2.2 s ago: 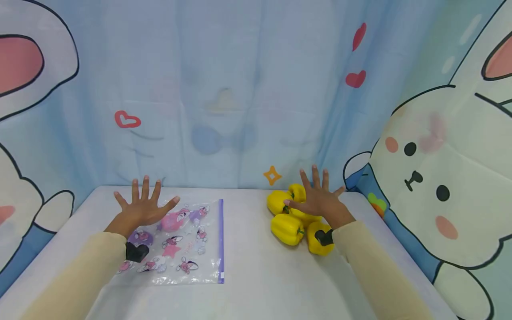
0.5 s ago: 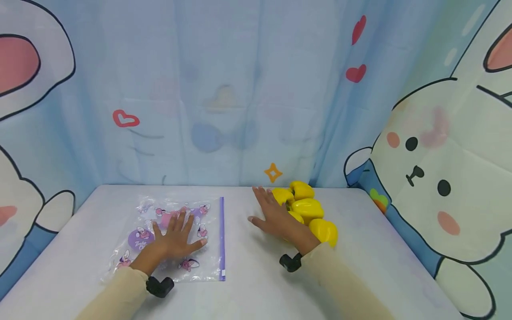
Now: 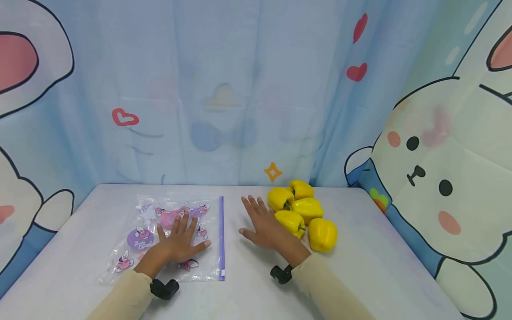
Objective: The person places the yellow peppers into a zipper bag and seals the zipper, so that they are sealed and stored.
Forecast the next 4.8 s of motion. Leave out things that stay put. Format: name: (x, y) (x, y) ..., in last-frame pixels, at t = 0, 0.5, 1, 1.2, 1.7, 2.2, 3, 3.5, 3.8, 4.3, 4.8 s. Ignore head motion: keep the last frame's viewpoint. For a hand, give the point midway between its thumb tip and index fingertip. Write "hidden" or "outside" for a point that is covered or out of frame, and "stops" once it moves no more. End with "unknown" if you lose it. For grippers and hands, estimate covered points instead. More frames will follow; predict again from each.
left hand: (218, 227) (222, 232) (225, 238) (224, 239) (232, 240) (231, 242) (227, 240) (228, 239) (230, 242) (224, 235) (213, 219)
right hand: (256, 213) (250, 225) (244, 239) stops

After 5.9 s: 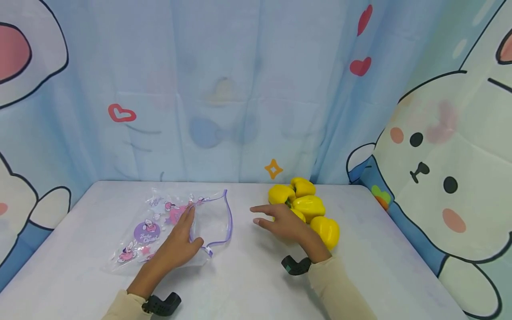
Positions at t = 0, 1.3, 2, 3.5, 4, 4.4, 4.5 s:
clear printed zipper bag: (171, 229) (172, 230) (173, 230) hidden (181, 230) stops
yellow bell pepper: (297, 217) (297, 217) (283, 226) (263, 217) (251, 221) (240, 229) (235, 233)
right hand: (267, 214) (305, 207) (293, 213) (277, 208) (268, 212) (257, 221) (254, 223)

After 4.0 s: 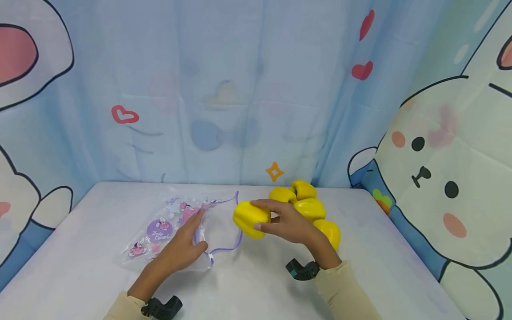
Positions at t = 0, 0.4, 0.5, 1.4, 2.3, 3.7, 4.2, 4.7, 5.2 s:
clear printed zipper bag: (182, 230) (185, 230) (184, 230) (192, 227) (190, 224) stops
yellow bell pepper: (251, 220) (240, 227) (236, 232) (228, 235) (229, 227) (215, 222) stops
left hand: (222, 222) (225, 224) (225, 225) (230, 230) (225, 226) (216, 216) (217, 215) unknown
right hand: (268, 214) (258, 222) (255, 224) (243, 230) (246, 222) (260, 203) (279, 208) (307, 218) (331, 223)

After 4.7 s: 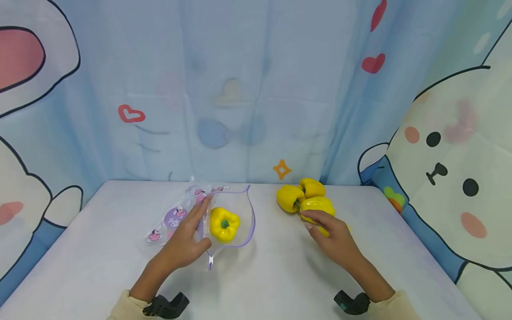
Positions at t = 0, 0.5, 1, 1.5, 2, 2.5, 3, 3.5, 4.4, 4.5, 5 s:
yellow bell pepper: (334, 236) (334, 236) (334, 236) (334, 236) (333, 237) (329, 238) (320, 240) (302, 237) (268, 234) (264, 234) (252, 231)
right hand: (316, 217) (341, 223) (358, 224) (350, 224) (346, 227) (342, 228) (335, 229) (318, 226) (287, 226) (283, 226) (271, 224)

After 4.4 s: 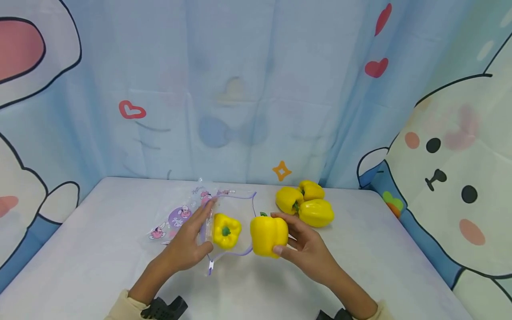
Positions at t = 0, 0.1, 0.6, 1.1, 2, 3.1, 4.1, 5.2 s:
yellow bell pepper: (226, 231) (226, 231) (227, 233) (224, 237) (222, 233) (181, 226) stops
yellow bell pepper: (269, 236) (265, 235) (253, 233) (245, 236) (242, 231) (222, 236) stops
right hand: (287, 228) (283, 228) (271, 226) (263, 229) (259, 224) (267, 223) (297, 205) (325, 198)

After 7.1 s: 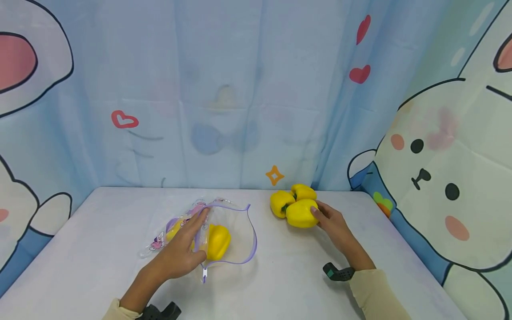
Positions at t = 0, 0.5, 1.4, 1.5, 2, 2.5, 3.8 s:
yellow bell pepper: (302, 213) (295, 208) (269, 216) (267, 218) (249, 239) (239, 253) (237, 240)
left hand: (223, 226) (224, 227) (226, 228) (226, 228) (227, 229) (229, 232) (231, 234)
right hand: (326, 202) (317, 197) (292, 204) (289, 207) (270, 225) (258, 238) (260, 232)

